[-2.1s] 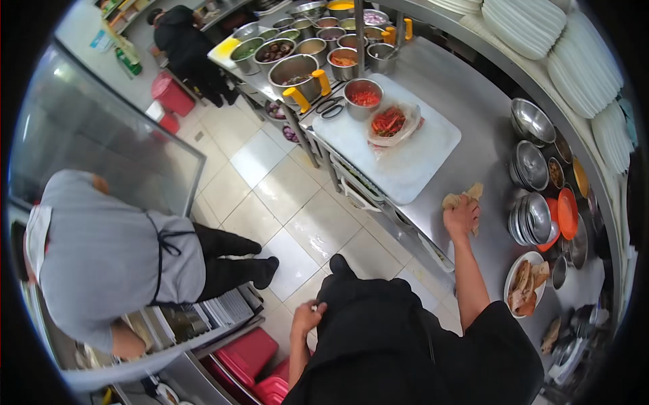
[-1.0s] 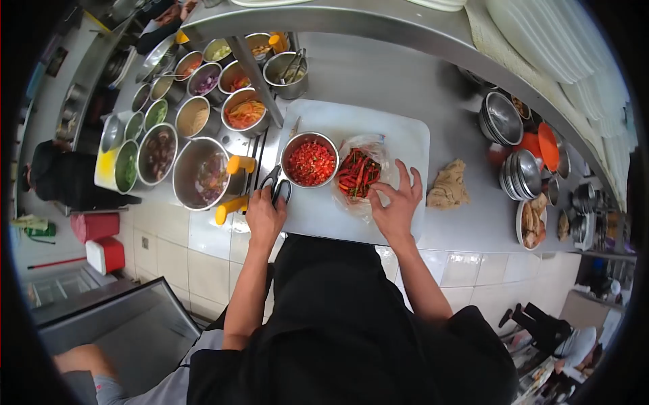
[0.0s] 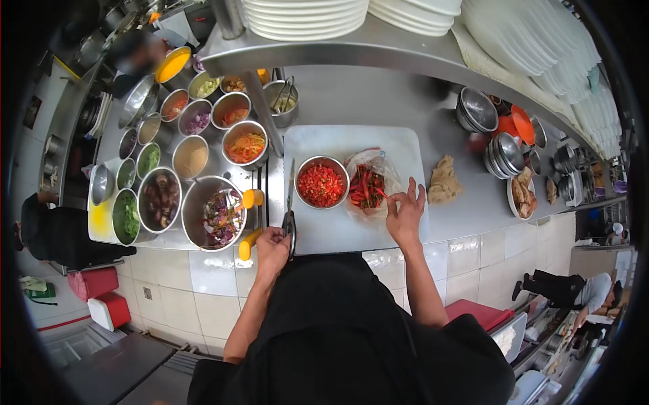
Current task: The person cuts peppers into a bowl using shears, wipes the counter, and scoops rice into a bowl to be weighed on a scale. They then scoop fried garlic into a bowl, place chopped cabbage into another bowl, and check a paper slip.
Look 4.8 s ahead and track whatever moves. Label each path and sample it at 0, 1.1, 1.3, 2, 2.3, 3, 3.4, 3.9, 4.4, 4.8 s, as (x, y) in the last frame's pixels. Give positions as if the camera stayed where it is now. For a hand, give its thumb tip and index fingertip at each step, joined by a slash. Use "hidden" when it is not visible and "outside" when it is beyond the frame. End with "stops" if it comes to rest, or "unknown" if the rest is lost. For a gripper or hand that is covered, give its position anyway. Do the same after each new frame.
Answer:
black-handled kitchen shears: (290, 215) (274, 235) (273, 238) (306, 222) (307, 219) (314, 220) stops
red chili pepper: hidden hidden (370, 186) (391, 204) (375, 196) (333, 189) (333, 188) (331, 188) stops
left hand: (293, 231)/(288, 232) (282, 240)/(273, 248) (282, 248)/(277, 255) (305, 241)/(306, 250) (302, 235)/(311, 251) (310, 233)/(322, 246) (314, 234)/(324, 246) (312, 234)/(323, 248) (314, 234)/(326, 250) (320, 235)/(327, 249)
right hand: (391, 201)/(391, 199) (377, 190)/(378, 183) (371, 187)/(372, 182) (399, 206)/(400, 204) (389, 199)/(390, 197) (346, 189)/(345, 185) (344, 186)/(344, 182) (339, 186)/(340, 182) stops

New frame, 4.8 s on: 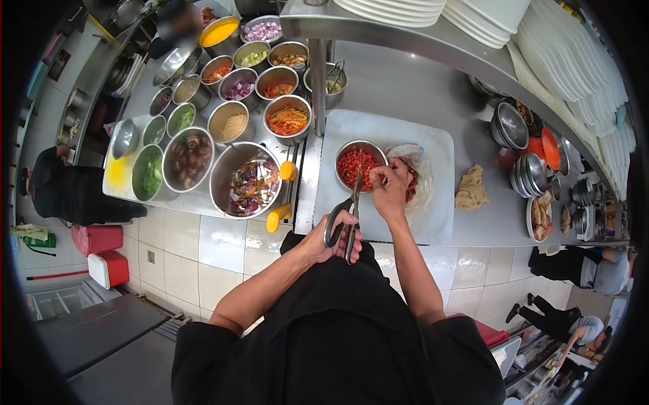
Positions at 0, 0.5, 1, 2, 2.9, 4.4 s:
left hand: (356, 216)/(358, 232) (357, 214)/(360, 232) (355, 213)/(358, 233) (347, 212)/(349, 226) stops
right hand: (373, 172)/(374, 170) (370, 172)/(372, 169) (369, 171)/(372, 168) (387, 165)/(389, 165) (429, 150)/(429, 149) (413, 155)/(412, 156)

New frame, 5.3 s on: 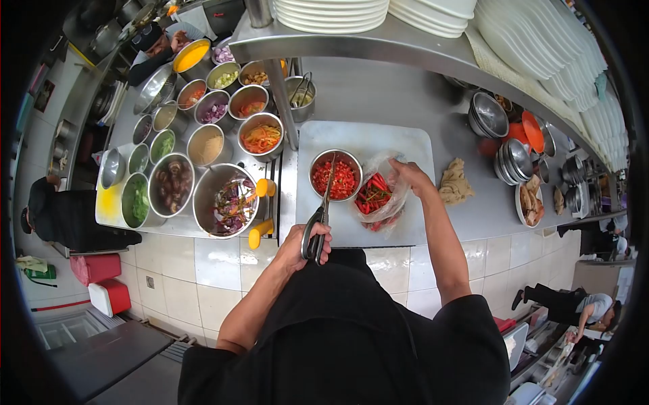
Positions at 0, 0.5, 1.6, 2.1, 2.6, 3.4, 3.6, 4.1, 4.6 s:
red chili pepper: hidden hidden hidden hidden hidden hidden (380, 179) (379, 180) (343, 185)
right hand: (388, 155)/(389, 171) (393, 185)/(390, 174) (375, 183)/(371, 177) (383, 178)/(383, 176) (399, 189)/(399, 187) (392, 183)/(385, 174) (390, 184)/(386, 178) (383, 175)/(383, 172) (353, 182)/(354, 178)

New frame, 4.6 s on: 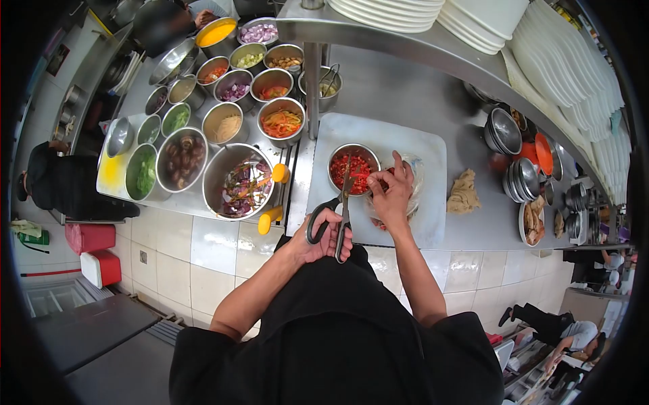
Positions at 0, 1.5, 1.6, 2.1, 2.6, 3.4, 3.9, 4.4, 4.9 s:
black-handled kitchen shears: (342, 198) (344, 201) (344, 200) (341, 200) (340, 201) (328, 220) (335, 199) stops
red chili pepper: hidden hidden hidden hidden hidden hidden (394, 180) (402, 182) (364, 171)
left hand: (337, 214)/(348, 233) (343, 217)/(346, 230) (341, 216)/(346, 232) (340, 216)/(344, 234) (340, 216)/(342, 234) (337, 219)/(341, 232) (332, 216)/(335, 230) (331, 213)/(335, 227) (333, 213)/(345, 234)

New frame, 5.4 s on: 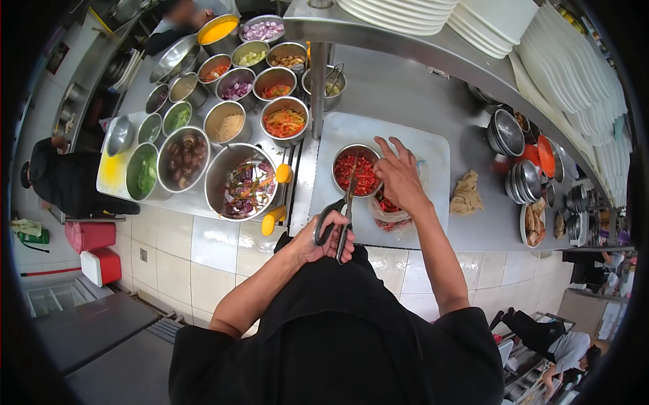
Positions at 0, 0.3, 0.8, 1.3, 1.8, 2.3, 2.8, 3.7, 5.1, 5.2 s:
right hand: (383, 170)/(381, 169) (384, 170)/(383, 167) (377, 170)/(377, 168) (376, 170)/(376, 168) (375, 171)/(375, 170) (374, 170)/(374, 169) (371, 173)/(371, 172) (371, 163)/(374, 161) (414, 188)/(412, 186) (415, 187)/(413, 185)

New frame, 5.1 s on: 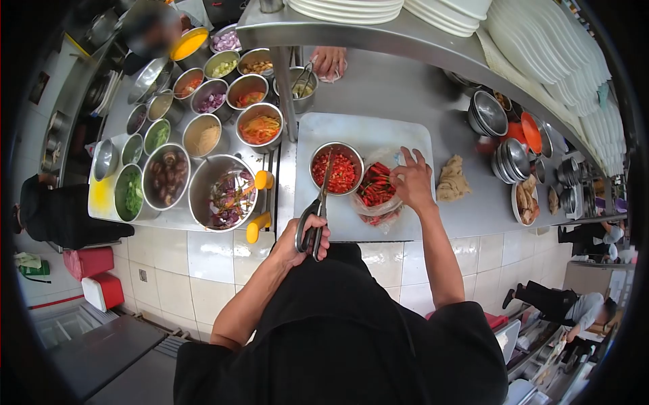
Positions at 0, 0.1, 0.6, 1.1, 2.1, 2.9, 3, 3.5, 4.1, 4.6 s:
red chili pepper: hidden hidden hidden (390, 178) (347, 174) stops
right hand: (396, 180)/(394, 178) (397, 179)/(395, 177) (396, 176)/(393, 170) (400, 177)/(398, 175) (364, 172)/(363, 170) (357, 172)/(357, 170) (358, 171)/(359, 170) (354, 172)/(354, 171) (349, 174)/(348, 171) (348, 172)/(347, 170)

